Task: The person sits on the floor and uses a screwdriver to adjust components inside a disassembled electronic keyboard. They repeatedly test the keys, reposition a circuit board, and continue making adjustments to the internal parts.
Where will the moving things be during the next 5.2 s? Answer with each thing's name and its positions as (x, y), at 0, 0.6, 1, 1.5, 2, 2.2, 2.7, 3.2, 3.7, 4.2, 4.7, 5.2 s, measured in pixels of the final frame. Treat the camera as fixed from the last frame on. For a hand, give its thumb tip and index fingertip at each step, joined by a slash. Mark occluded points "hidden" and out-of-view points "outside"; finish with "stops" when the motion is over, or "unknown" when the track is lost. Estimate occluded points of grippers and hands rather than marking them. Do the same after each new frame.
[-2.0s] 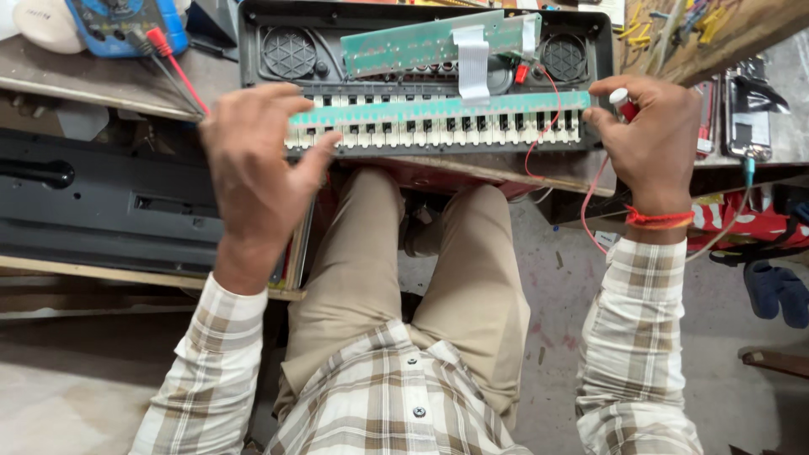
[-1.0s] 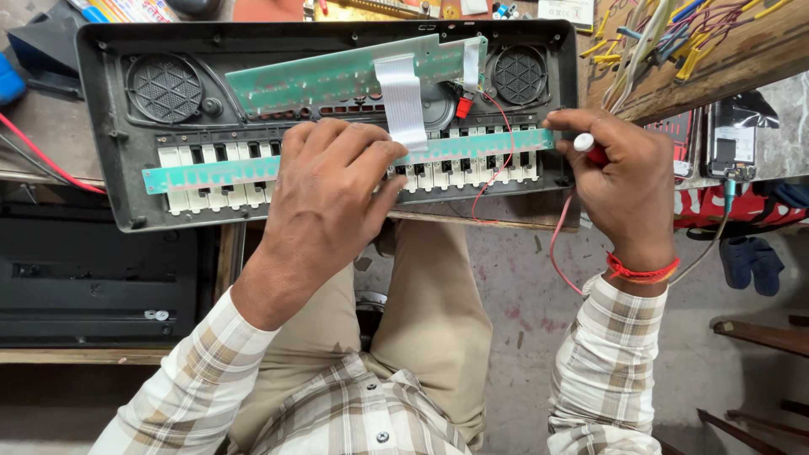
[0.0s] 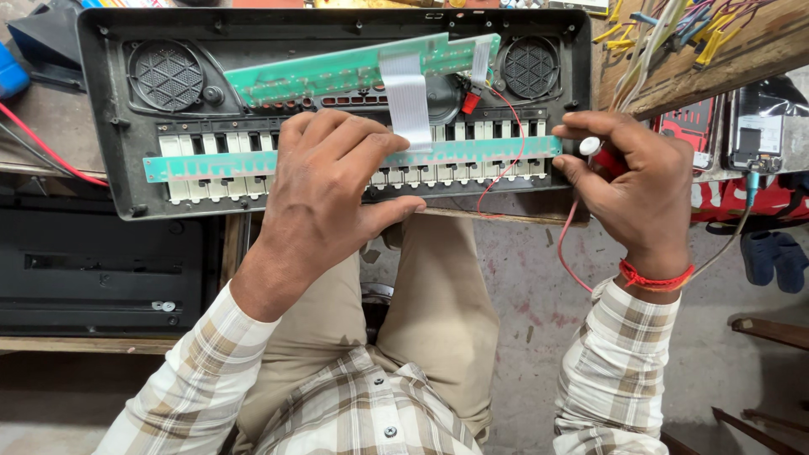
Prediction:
long narrow green circuit strip: (354, 158) (348, 161) (347, 161) (348, 161) (349, 161) (350, 160) (351, 160) (348, 159) (346, 159) (351, 160) (346, 156) (367, 145)
red screwdriver with white cap: (600, 154) (596, 159) (593, 159) (595, 154) (589, 147) (586, 152) (585, 162) (553, 174) (556, 188) (547, 197) (551, 195) (561, 181)
left hand: (416, 207)/(402, 146) (415, 204)/(401, 151) (414, 205)/(400, 156) (415, 208)/(401, 156) (414, 209)/(402, 156) (432, 213)/(436, 163) (463, 230)/(469, 155) (447, 212)/(455, 172) (443, 217)/(451, 182) (455, 221)/(465, 183) (454, 240)/(463, 187) (459, 229)/(461, 194)
right hand: (560, 155)/(573, 121) (558, 157)/(567, 120) (558, 157)/(563, 123) (557, 158)/(569, 111) (560, 155)/(564, 116) (559, 159)/(561, 131) (561, 163)/(561, 137) (533, 170)/(528, 150) (528, 176)/(529, 154) (528, 181)/(530, 166) (528, 189)/(527, 172) (539, 174)/(533, 160)

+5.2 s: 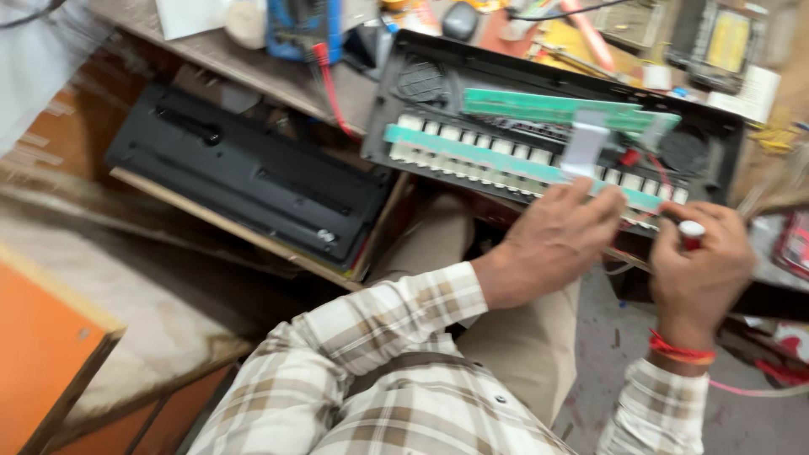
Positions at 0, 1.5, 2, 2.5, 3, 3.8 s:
red screwdriver with white cap: (690, 236) (428, 215) (344, 191) (348, 192) (348, 195) (357, 212)
left hand: (596, 240)/(609, 212) (361, 185)/(358, 178) (320, 138)/(323, 142) (344, 148)/(343, 153) (348, 149)/(348, 154) (316, 151)/(315, 153)
right hand: (670, 226)/(669, 212) (411, 203)/(395, 186) (345, 195)/(324, 173) (332, 191)/(328, 174) (329, 194)/(328, 178) (332, 196)/(329, 184)

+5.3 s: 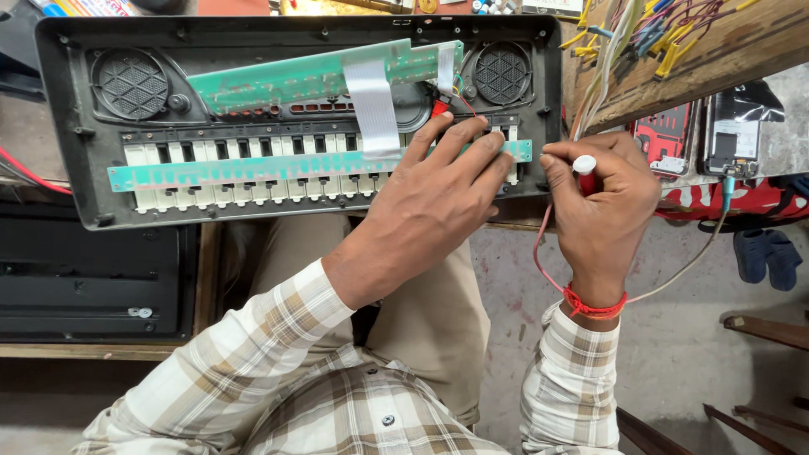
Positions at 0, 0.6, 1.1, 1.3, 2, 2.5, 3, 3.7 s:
red screwdriver with white cap: (587, 174) (575, 175) (577, 175) (577, 174) (573, 170) (567, 166) (570, 173) (566, 173)

